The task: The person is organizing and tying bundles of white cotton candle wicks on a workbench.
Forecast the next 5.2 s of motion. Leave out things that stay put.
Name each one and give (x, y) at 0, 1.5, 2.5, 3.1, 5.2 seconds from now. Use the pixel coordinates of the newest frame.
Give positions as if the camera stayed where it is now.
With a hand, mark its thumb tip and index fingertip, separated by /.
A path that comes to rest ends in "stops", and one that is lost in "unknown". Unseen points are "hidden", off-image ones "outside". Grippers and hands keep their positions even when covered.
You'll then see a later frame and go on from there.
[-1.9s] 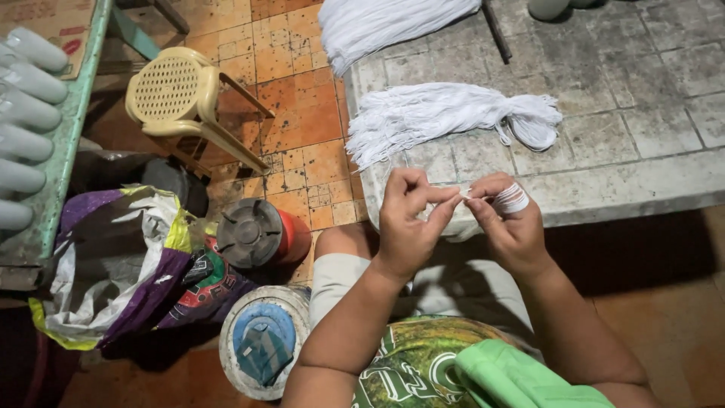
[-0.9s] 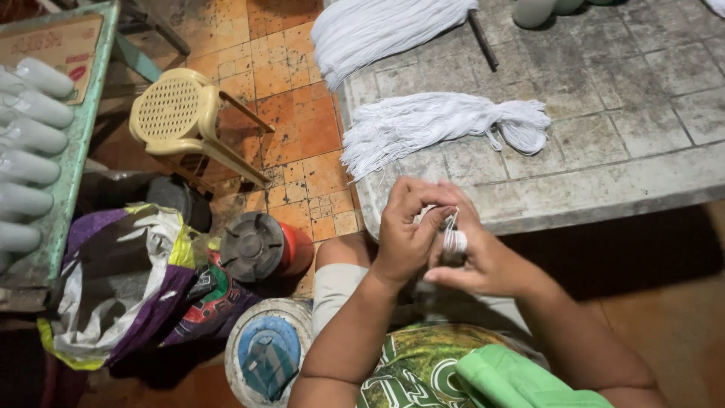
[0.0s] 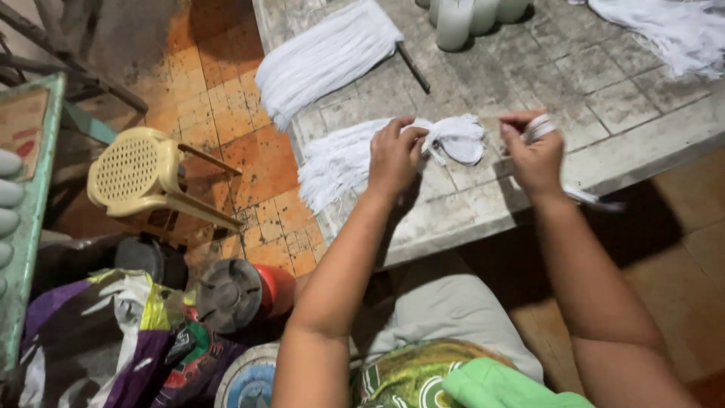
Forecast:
small looped bunch of white cotton wicks: (540, 128) (500, 132) (716, 152) (587, 159) (634, 161)
left hand: (424, 143)/(424, 137) (410, 158)/(411, 151) (398, 143)/(407, 139) (371, 198)/(373, 204) (345, 214)/(343, 199)
right hand: (503, 128)/(507, 121) (474, 145)/(474, 145) (634, 148)/(636, 192) (557, 157)/(557, 162) (607, 152)/(609, 150)

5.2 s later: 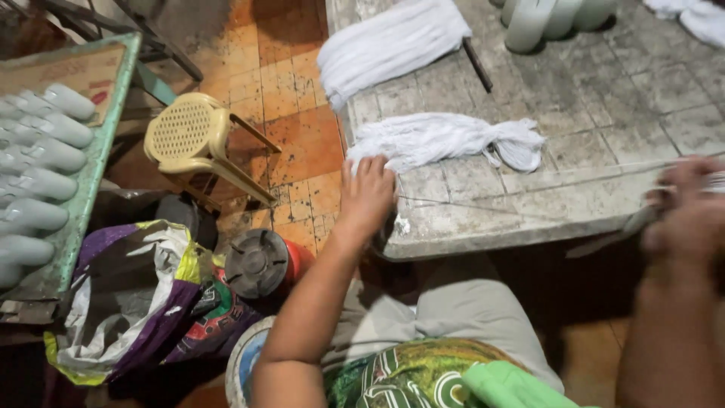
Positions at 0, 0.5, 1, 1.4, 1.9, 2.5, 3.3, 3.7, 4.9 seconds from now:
small looped bunch of white cotton wicks: (711, 181) (521, 206) (536, 202) (502, 207) (527, 200) (536, 202) (528, 213) (645, 212) outside
left hand: (392, 193)/(393, 178) (471, 208)/(473, 194) (482, 201)/(480, 192) (494, 210)/(497, 204) (481, 202)/(482, 197) (484, 197)/(480, 194) (509, 227)/(514, 225) (532, 237)/(540, 217) (496, 153)/(501, 136)
right hand: (682, 168)/(685, 166) (476, 203)/(481, 199) (488, 198)/(490, 196) (478, 206)/(471, 210) (493, 196)/(491, 196) (484, 197)/(490, 195) (477, 227)/(507, 166) outside outside

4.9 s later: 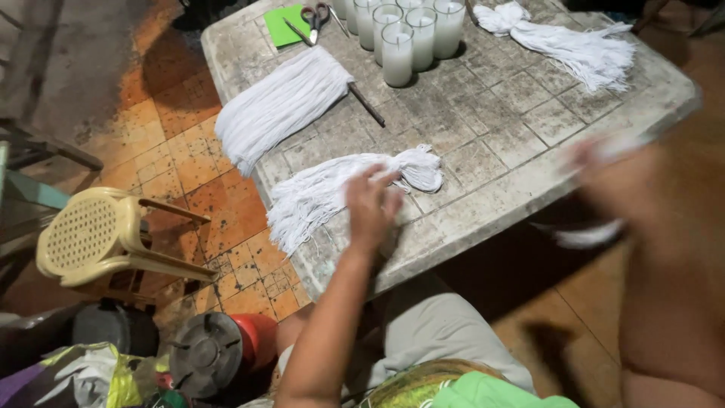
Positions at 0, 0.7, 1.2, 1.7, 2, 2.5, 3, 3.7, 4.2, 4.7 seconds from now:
small looped bunch of white cotton wicks: (612, 153) (481, 203) (492, 179) (517, 163) (515, 166) (509, 172) (544, 188) (433, 233) (398, 265) (428, 234)
left hand: (399, 191)/(397, 176) (366, 228)/(362, 232) (376, 244)/(382, 245) (310, 245)/(312, 244) (339, 247)/(331, 248) (328, 268)/(320, 273) (323, 260)/(321, 244) (398, 244)/(396, 232) (400, 252)/(400, 243) (385, 240)/(384, 237)
right hand: (591, 145)/(592, 156) (463, 218)/(461, 213) (460, 183)/(462, 182) (492, 164)/(497, 166) (491, 166)/(494, 171) (483, 176)/(485, 179) (547, 159)/(542, 159) (396, 237)/(395, 231) (389, 239)/(375, 250) (393, 234)/(393, 231)

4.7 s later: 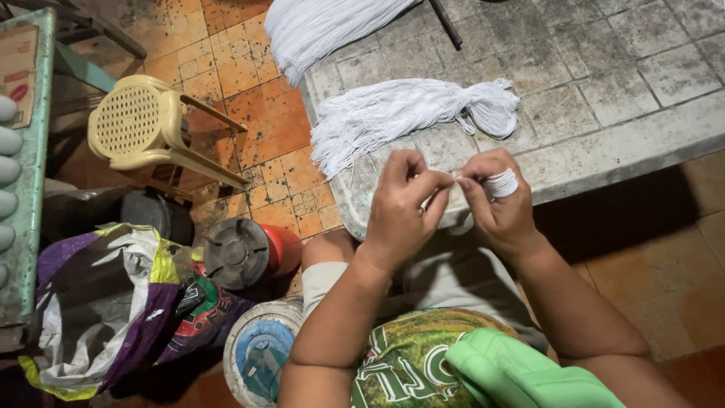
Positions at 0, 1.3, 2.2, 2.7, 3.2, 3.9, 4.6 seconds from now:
small looped bunch of white cotton wicks: (502, 184) hidden (544, 110) (686, 131) (548, 170) (540, 161) (621, 125)
left hand: (450, 181)/(449, 178) (455, 170)/(458, 159) (438, 130)/(440, 122) (437, 129)/(439, 120) (466, 138)/(468, 121) (472, 174)/(476, 180) (363, 165)/(359, 169)

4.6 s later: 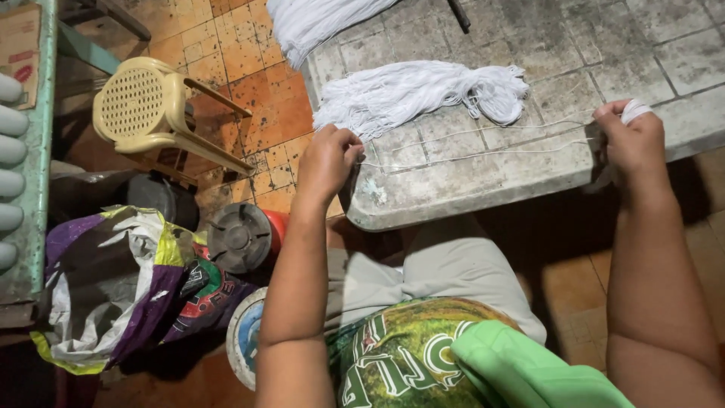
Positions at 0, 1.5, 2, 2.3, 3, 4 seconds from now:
small looped bunch of white cotton wicks: (634, 111) (708, 68) (491, 111) (496, 109) (492, 100) (474, 129)
left hand: (364, 148)/(360, 152) (355, 167)/(353, 156) (456, 121)/(456, 101) (448, 123)/(444, 114) (442, 116)/(438, 109) (456, 115)/(463, 104)
right hand: (600, 111)/(603, 118) (664, 48)/(676, 51) (450, 113)/(462, 110) (459, 108)/(450, 111) (448, 104)/(448, 104) (425, 154)/(439, 108)

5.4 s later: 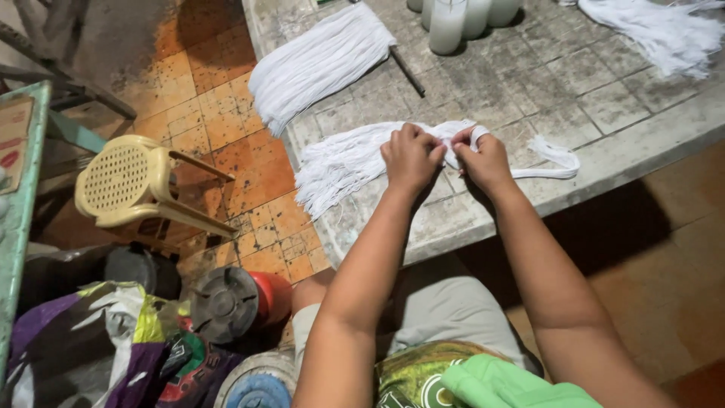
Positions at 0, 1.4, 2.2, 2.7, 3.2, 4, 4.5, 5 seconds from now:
small looped bunch of white cotton wicks: (532, 171) (545, 169) (543, 169) (550, 161) (644, 180) (548, 158) (549, 171) (584, 160)
left hand: (445, 150)/(437, 149) (431, 139)/(426, 140) (426, 142)/(425, 140) (424, 139)/(422, 137) (423, 130)/(428, 124) (329, 215)/(328, 212) (353, 227)/(345, 232) (350, 207)/(343, 206)
right hand: (457, 148)/(453, 144) (455, 138)/(455, 141) (478, 133)/(478, 134) (517, 128)/(524, 135) (639, 145)/(614, 127) (530, 142)/(533, 145) (536, 141)/(540, 143) (597, 112)/(600, 99)

